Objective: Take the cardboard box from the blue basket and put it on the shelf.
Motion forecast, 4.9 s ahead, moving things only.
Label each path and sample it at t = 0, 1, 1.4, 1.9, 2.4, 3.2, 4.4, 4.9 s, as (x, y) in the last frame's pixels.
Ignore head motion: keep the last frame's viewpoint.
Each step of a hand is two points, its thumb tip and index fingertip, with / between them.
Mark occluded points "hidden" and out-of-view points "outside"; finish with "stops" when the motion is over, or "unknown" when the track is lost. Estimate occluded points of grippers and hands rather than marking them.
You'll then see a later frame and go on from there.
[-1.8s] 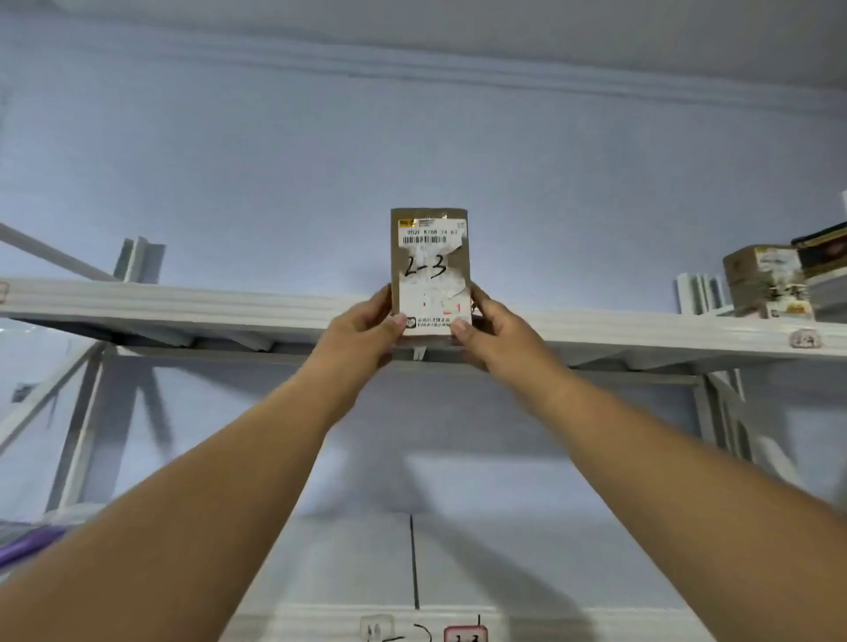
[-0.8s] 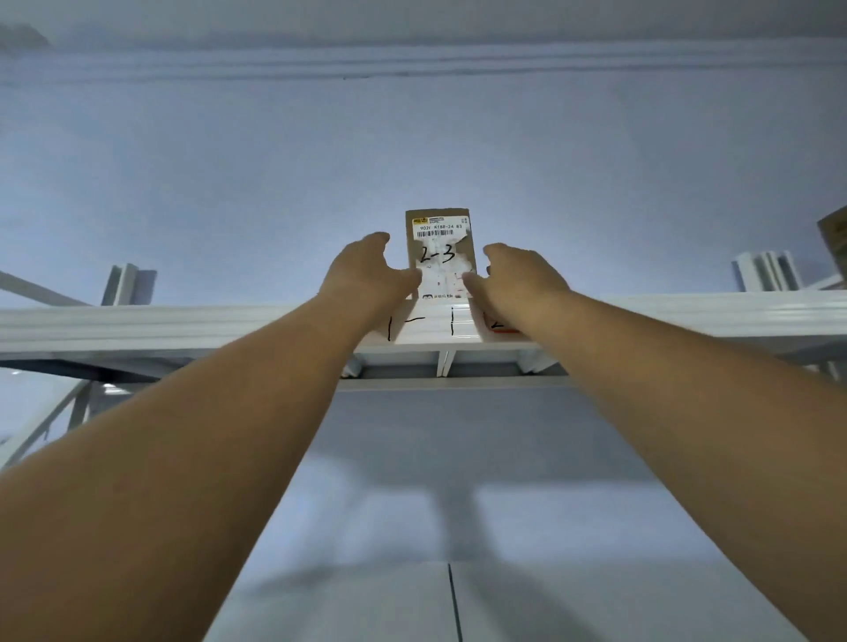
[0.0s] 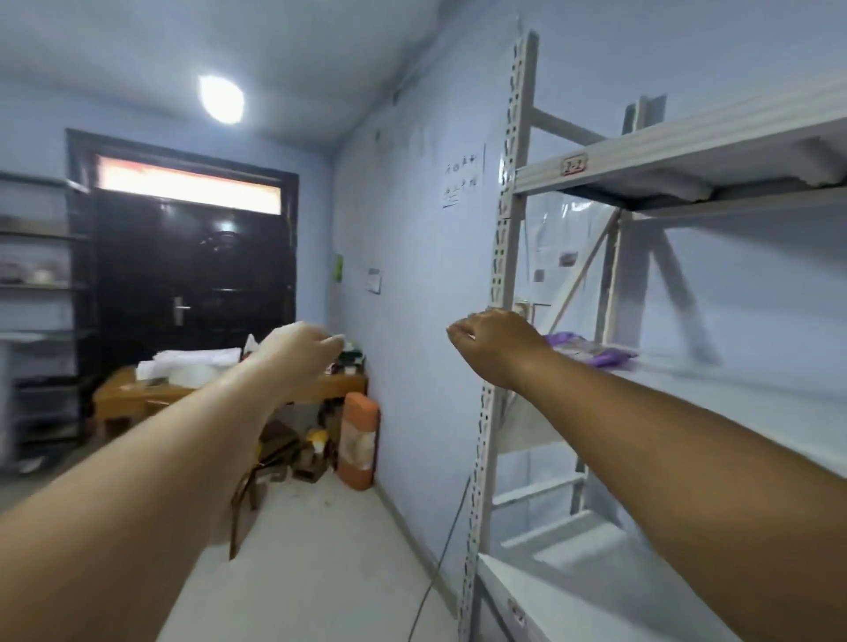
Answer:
cardboard box marked 3-3: hidden outside outside outside outside outside (282, 284) (293, 288)
left hand: (341, 335)/(332, 358) (263, 489)/(261, 497) outside outside outside outside (273, 304)/(265, 286) (284, 309)/(274, 290)
right hand: (455, 325)/(462, 354) (346, 472)/(349, 485) (363, 634)/(370, 641) outside outside outside (290, 304)/(301, 274) (301, 309)/(311, 281)

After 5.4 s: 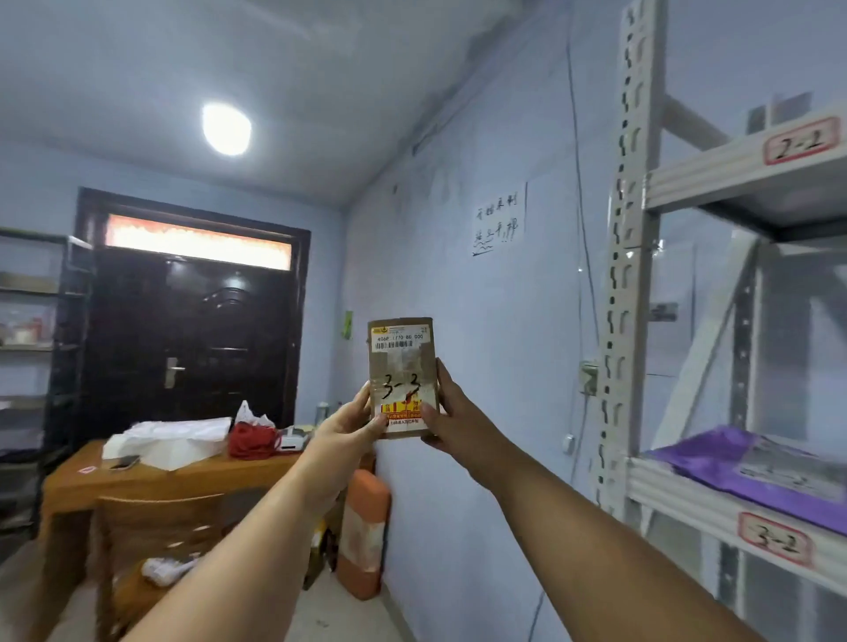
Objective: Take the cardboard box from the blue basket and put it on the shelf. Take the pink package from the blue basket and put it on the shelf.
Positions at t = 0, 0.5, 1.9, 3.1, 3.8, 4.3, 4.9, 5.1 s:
cardboard box marked 3-3: (402, 377) (608, 447) hidden hidden hidden hidden hidden hidden
left hand: (390, 416)/(383, 382) (580, 498)/(586, 452) unknown
right hand: (419, 405)/(429, 357) (630, 495)/(659, 426) unknown

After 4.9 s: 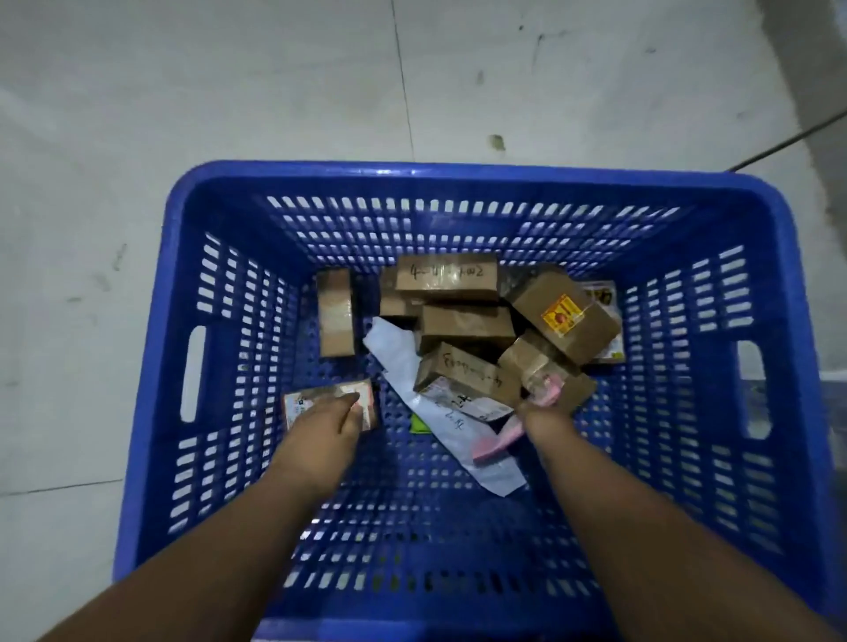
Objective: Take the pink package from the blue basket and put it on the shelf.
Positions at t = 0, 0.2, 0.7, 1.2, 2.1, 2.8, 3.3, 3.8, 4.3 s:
pink package marked 3-4: (513, 426) (536, 434) hidden hidden hidden hidden hidden hidden hidden
right hand: (520, 404)/(537, 415) (538, 424)/(548, 423) unknown

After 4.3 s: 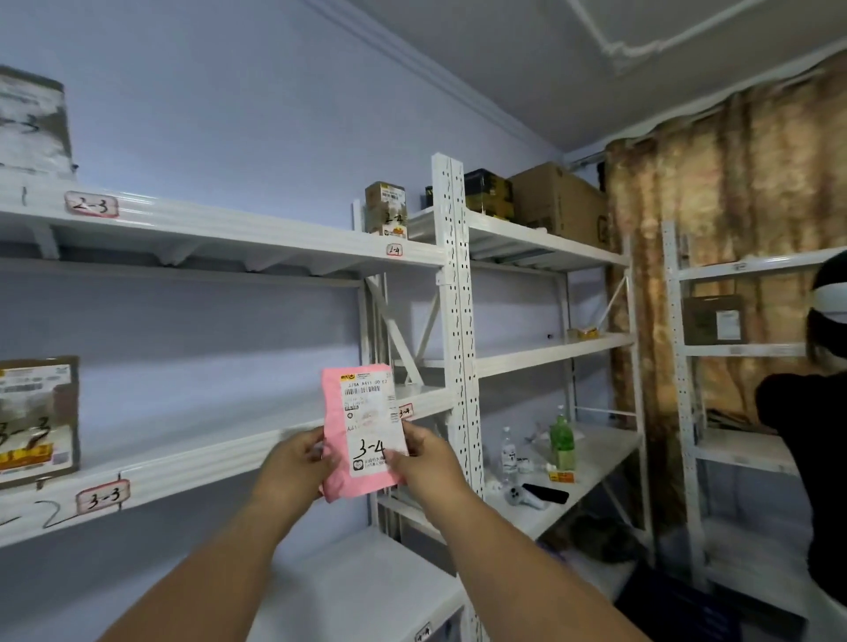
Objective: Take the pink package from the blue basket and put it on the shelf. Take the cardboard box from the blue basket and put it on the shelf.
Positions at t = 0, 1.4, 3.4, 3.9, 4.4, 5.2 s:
pink package marked 3-4: (363, 430) (403, 387) stops
left hand: (330, 458)/(342, 443) (334, 368)/(314, 363) unknown
right hand: (388, 460)/(380, 431) (378, 351)/(380, 368) unknown

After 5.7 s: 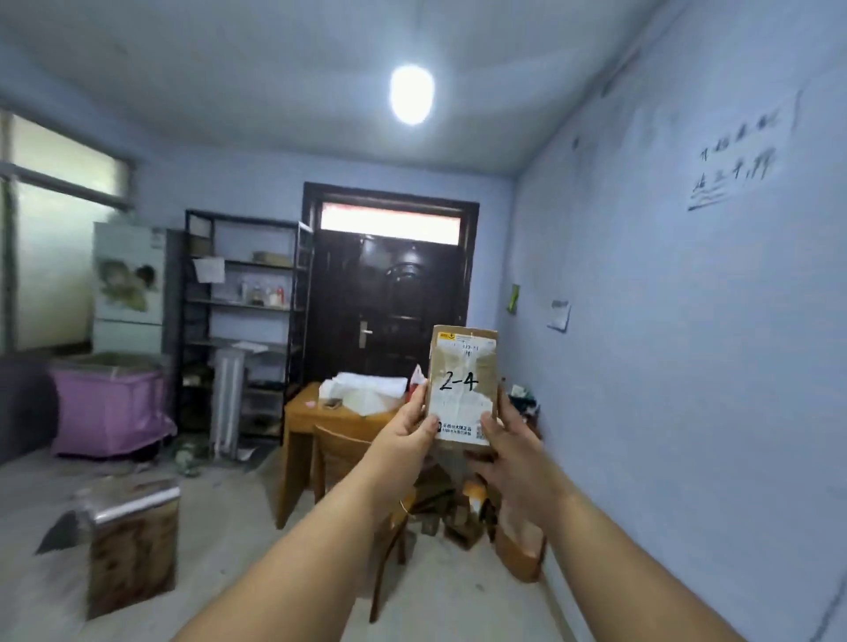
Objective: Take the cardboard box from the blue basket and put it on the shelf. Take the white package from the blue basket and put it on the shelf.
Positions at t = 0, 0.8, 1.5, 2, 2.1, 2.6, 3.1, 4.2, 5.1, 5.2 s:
cardboard box marked 2-4: (462, 387) (473, 292) hidden hidden hidden hidden hidden hidden hidden hidden
left hand: (437, 420)/(433, 384) (446, 326)/(440, 286) unknown
right hand: (481, 418)/(478, 386) (494, 323)/(508, 278) unknown

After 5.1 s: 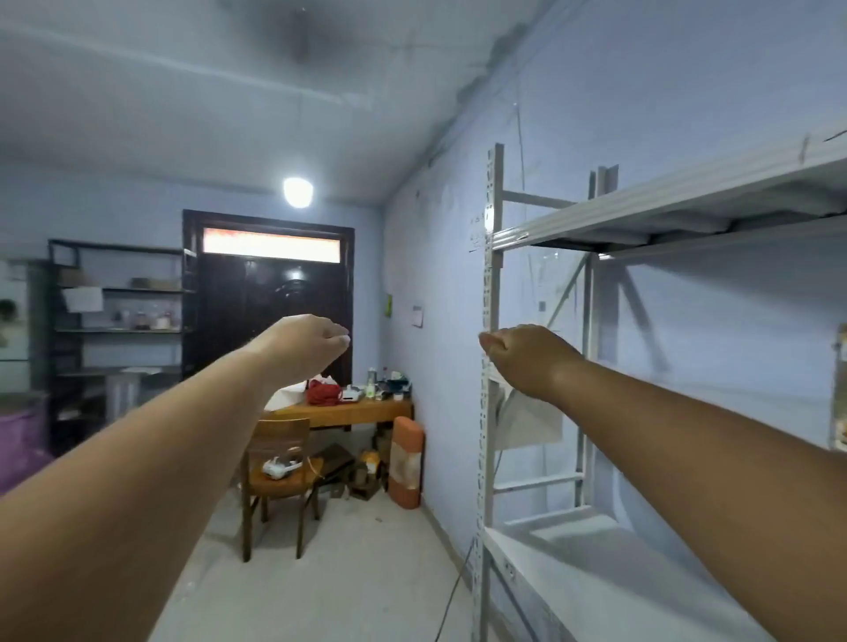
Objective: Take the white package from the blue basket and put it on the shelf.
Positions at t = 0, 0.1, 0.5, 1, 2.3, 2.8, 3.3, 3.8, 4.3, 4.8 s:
long white package marked 2-2: hidden hidden hidden (335, 599) outside outside (306, 587) (320, 372) (328, 322) (361, 323)
left hand: (347, 333)/(349, 330) (308, 346)/(314, 342) (295, 368)/(294, 369) (305, 426)/(301, 425) outside outside (308, 575)/(310, 565) (318, 381)/(321, 377) (328, 350)/(328, 343) (367, 353)/(368, 347)
right hand: (489, 334)/(500, 366) (443, 339)/(445, 367) (383, 365)/(381, 365) (364, 410)/(358, 422) outside outside (311, 576)/(312, 566) (328, 395)/(327, 389) (331, 347)/(335, 343) (371, 352)/(375, 348)

